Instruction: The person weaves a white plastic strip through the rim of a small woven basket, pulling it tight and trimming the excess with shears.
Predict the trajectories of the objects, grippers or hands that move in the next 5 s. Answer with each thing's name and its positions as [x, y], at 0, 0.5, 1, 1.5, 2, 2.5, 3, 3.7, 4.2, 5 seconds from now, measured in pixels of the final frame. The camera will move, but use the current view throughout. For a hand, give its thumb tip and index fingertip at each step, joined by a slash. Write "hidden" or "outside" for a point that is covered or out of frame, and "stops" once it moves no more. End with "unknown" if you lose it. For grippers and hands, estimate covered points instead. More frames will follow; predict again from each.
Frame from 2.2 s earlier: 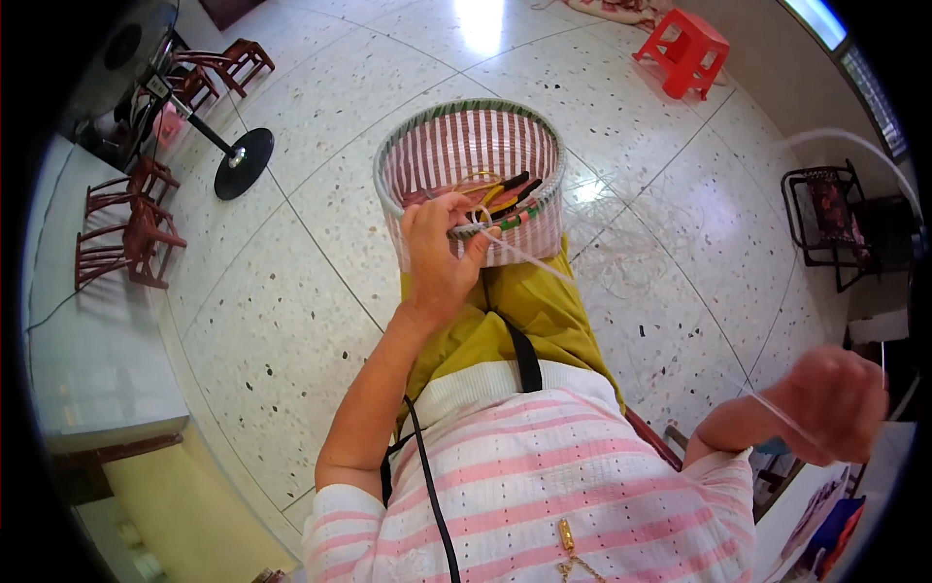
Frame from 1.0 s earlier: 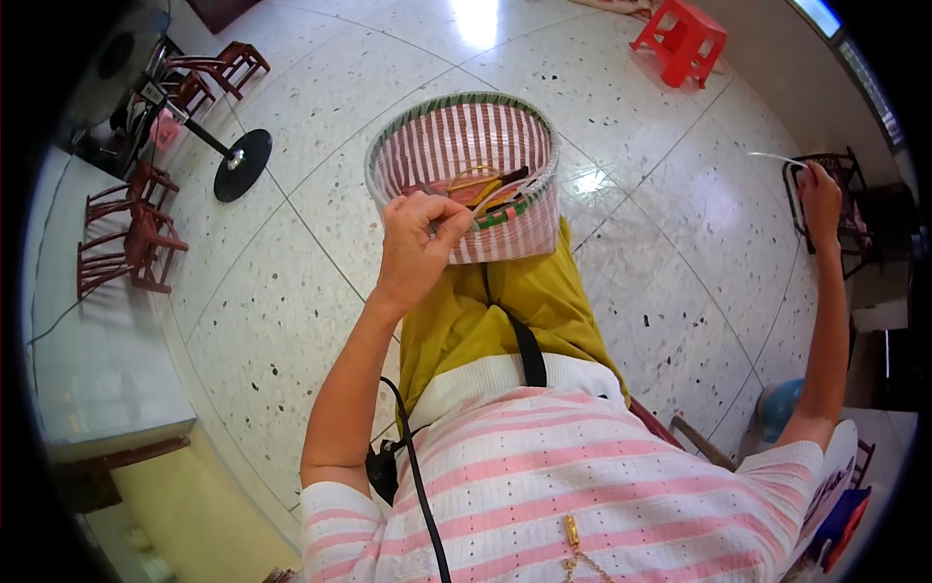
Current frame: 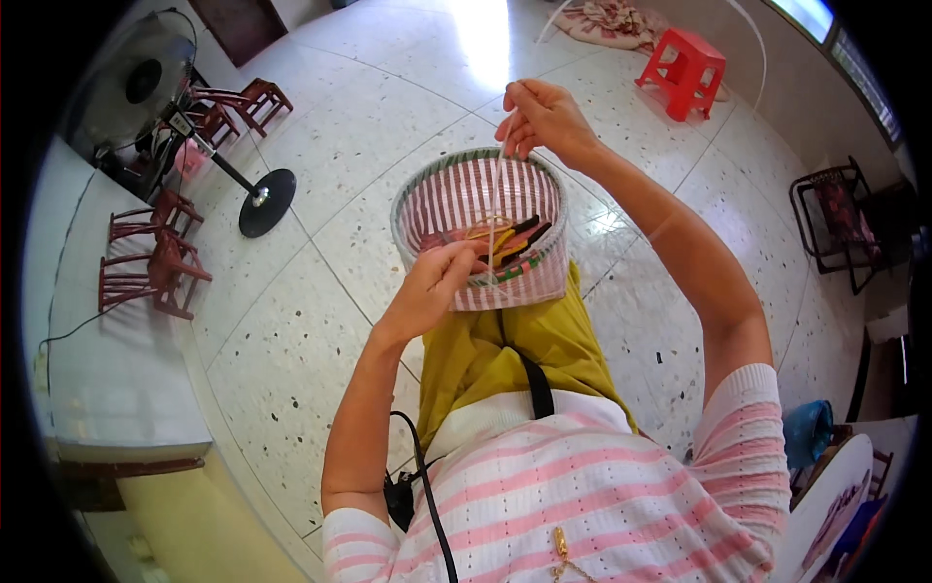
white plastic strip: [504, 149] [470, 186] [485, 202] [490, 224] [490, 238] [561, 272] [532, 309] [555, 350] [568, 303] [500, 287]
left hand: [482, 265]/[487, 263] [479, 245]/[480, 255] [483, 295]/[490, 273] [490, 289]/[491, 271] [494, 287]/[489, 268] [503, 275]/[487, 263] [485, 286]/[481, 269] [481, 272]/[477, 267] [494, 310]/[493, 295] [502, 347]/[495, 335]
right hand: [510, 84]/[505, 109] [465, 178]/[463, 190] [486, 239]/[488, 245] [494, 256]/[491, 259] [498, 270]/[498, 269] [530, 275]/[518, 264] [559, 363]/[559, 356] [725, 445]/[730, 445] [557, 297]/[535, 301] [503, 322]/[497, 323]

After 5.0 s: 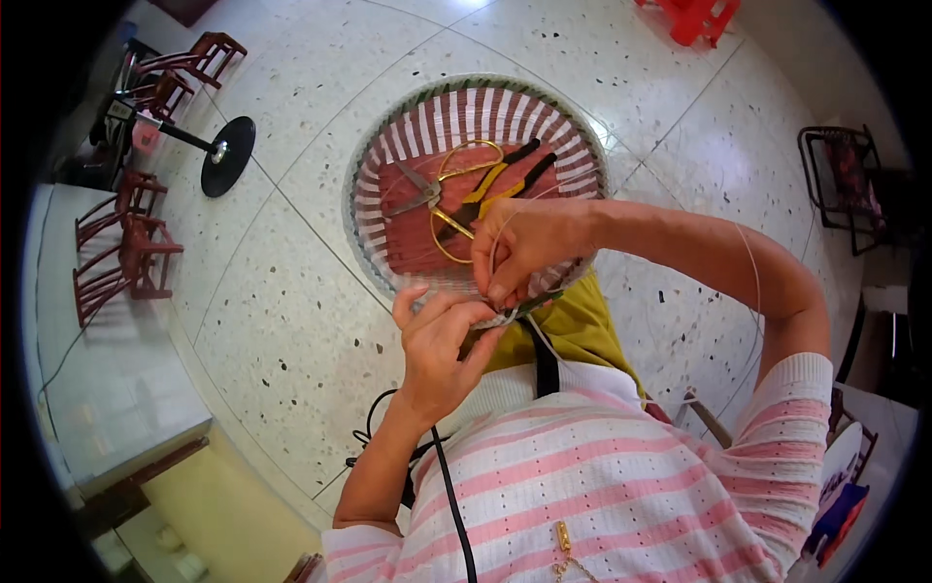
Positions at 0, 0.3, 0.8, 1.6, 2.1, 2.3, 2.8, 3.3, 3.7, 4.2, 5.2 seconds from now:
pink and white woven basket: [475, 201] [478, 198] [478, 194] [471, 174] [464, 178] stops
white plastic strip: [492, 255] [494, 251] [490, 250] [482, 185] [470, 198] [464, 191] [465, 197] [468, 199] [496, 303] [561, 284] [438, 200]
left hand: [497, 329]/[487, 318] [499, 330]/[490, 319] [493, 322]/[483, 311] [475, 265]/[471, 255] [481, 251]/[477, 242] [482, 252]/[475, 240] [486, 257]/[476, 243] [486, 259]/[484, 246] [481, 251]/[472, 246] [481, 247]/[475, 246] [494, 252]/[478, 239]
right hand: [497, 301]/[489, 300] [499, 307]/[492, 306] [501, 311]/[495, 306] [485, 234]/[488, 231] [527, 257]/[519, 243] [516, 243]/[499, 229] [523, 252]/[512, 244] [530, 254]/[517, 244] [546, 280]/[528, 264] [534, 315]/[529, 313] [512, 261]/[503, 252]

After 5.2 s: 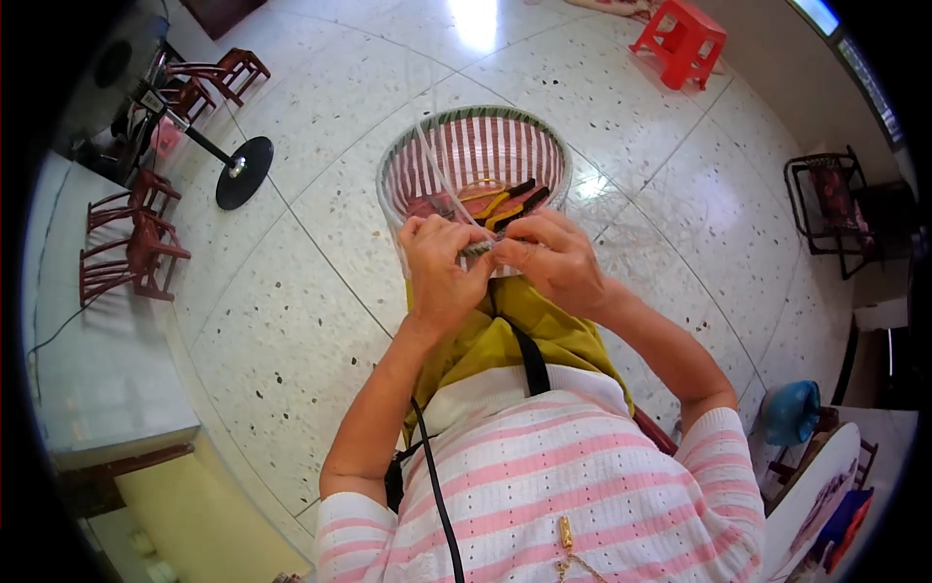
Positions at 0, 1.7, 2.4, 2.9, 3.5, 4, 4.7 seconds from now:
white plastic strip: [454, 201] hidden [492, 289] [477, 179] [477, 185] [493, 188] [612, 308]
left hand: [496, 253]/[484, 240] [484, 241]/[472, 223] [479, 254]/[474, 235] [478, 253]/[471, 235] [485, 248]/[468, 226] [474, 241]/[467, 222] [481, 232]/[474, 230]

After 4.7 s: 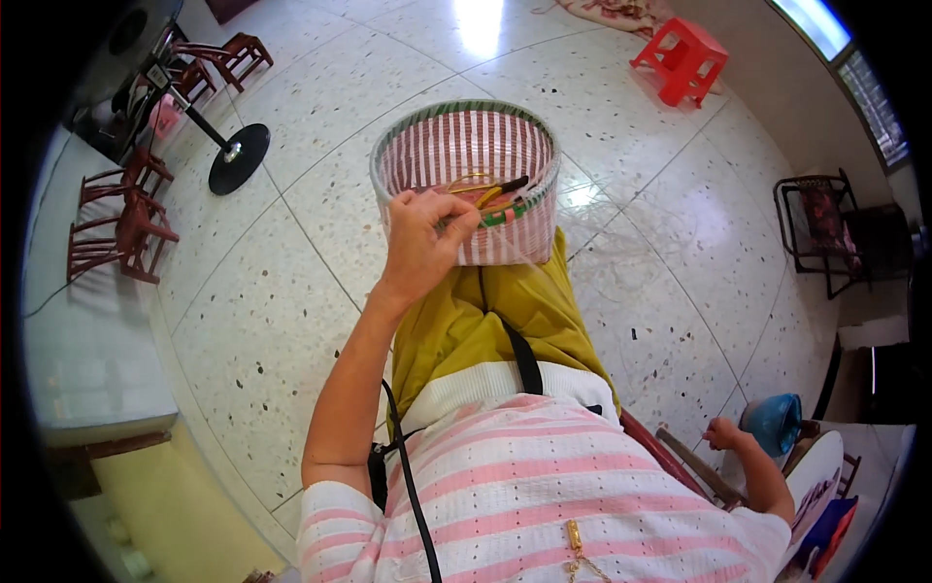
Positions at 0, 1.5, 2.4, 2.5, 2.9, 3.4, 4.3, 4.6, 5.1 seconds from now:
white plastic strip: [597, 313] [476, 203] [487, 230] [488, 231] [492, 235] [477, 198] [475, 192] stops
left hand: [480, 221]/[472, 219] [479, 268]/[467, 252] [485, 302]/[475, 291] [486, 305]/[476, 294] [488, 307]/[480, 294] [481, 267]/[469, 251] [476, 255]/[460, 237] [470, 255]/[456, 238] [468, 251]/[454, 231]
right hand: [702, 432]/[708, 434] [475, 236]/[470, 235] [480, 274]/[477, 272] [481, 275]/[478, 274] [485, 283]/[480, 282] [476, 242]/[476, 247] [469, 230]/[471, 234] [471, 232]/[473, 237] [465, 224]/[466, 232]

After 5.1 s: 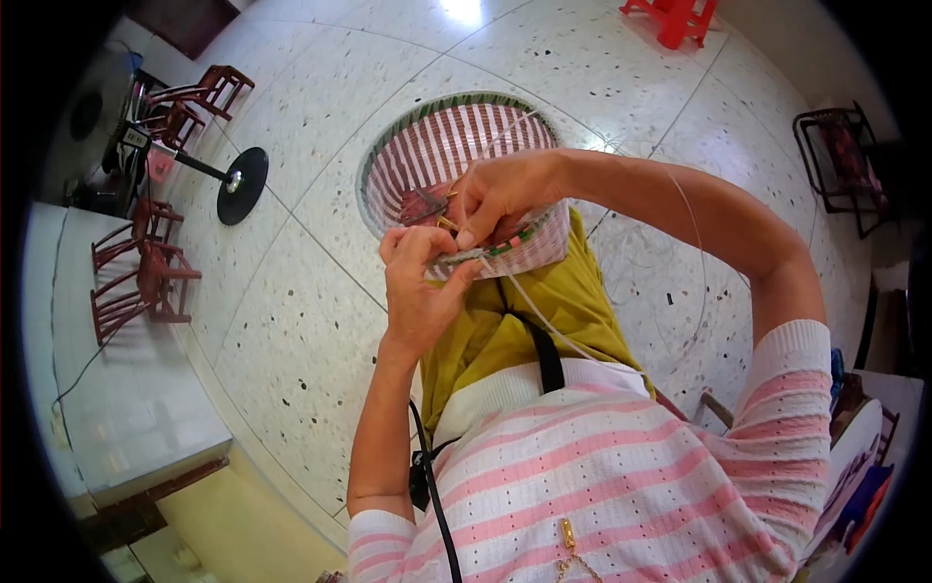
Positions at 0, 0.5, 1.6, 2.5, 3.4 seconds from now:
white plastic strip: [463, 204] [460, 198] [499, 315] [531, 317] [540, 324]
left hand: [473, 266]/[452, 251] [476, 267]/[478, 257] [466, 258]/[469, 239] [494, 251]/[493, 236] [479, 246]/[472, 230]
right hand: [461, 243]/[466, 248] [533, 216]/[525, 207] [507, 314]/[511, 299] [520, 242]/[521, 222] [525, 239]/[538, 209]

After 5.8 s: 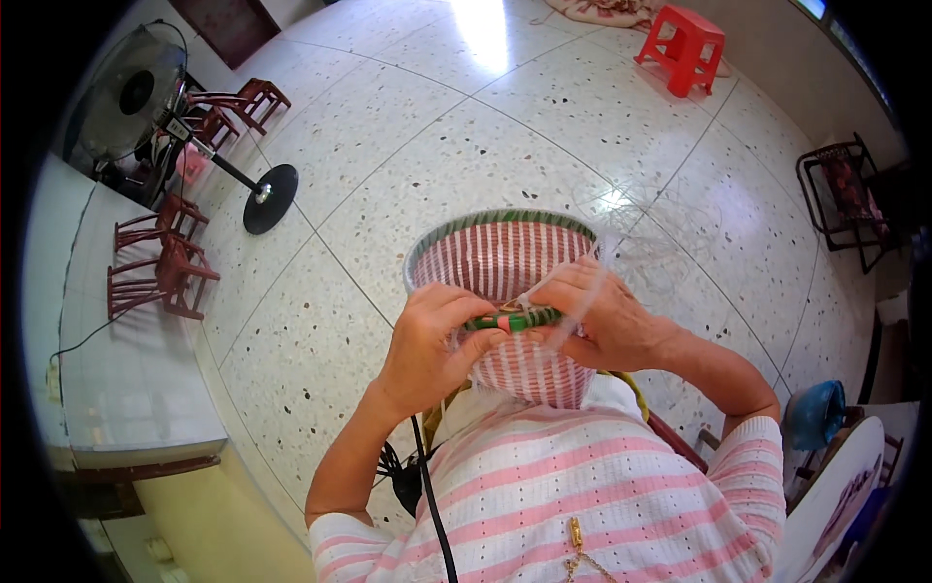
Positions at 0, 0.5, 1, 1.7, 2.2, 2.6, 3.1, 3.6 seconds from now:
pink and white woven basket: [505, 302] [501, 303] [503, 298] [483, 188] [465, 208] [469, 209] stops
white plastic strip: [575, 313] [551, 303] [532, 274] [508, 297] [512, 324] [509, 315] [512, 316] [513, 304]
left hand: [492, 333]/[488, 311] [497, 332]/[487, 325] [475, 302]/[476, 278] [484, 248]/[469, 223] [476, 277]/[467, 261] [482, 272]/[474, 263] [500, 284]/[483, 271] [497, 271]/[479, 266]
right hand: [541, 339]/[535, 307] [525, 335]/[530, 322] [528, 305]/[534, 289] [549, 221]/[543, 198] [544, 288]/[542, 273] [524, 310]/[519, 299] [541, 273]/[531, 269] [527, 279]/[522, 268]

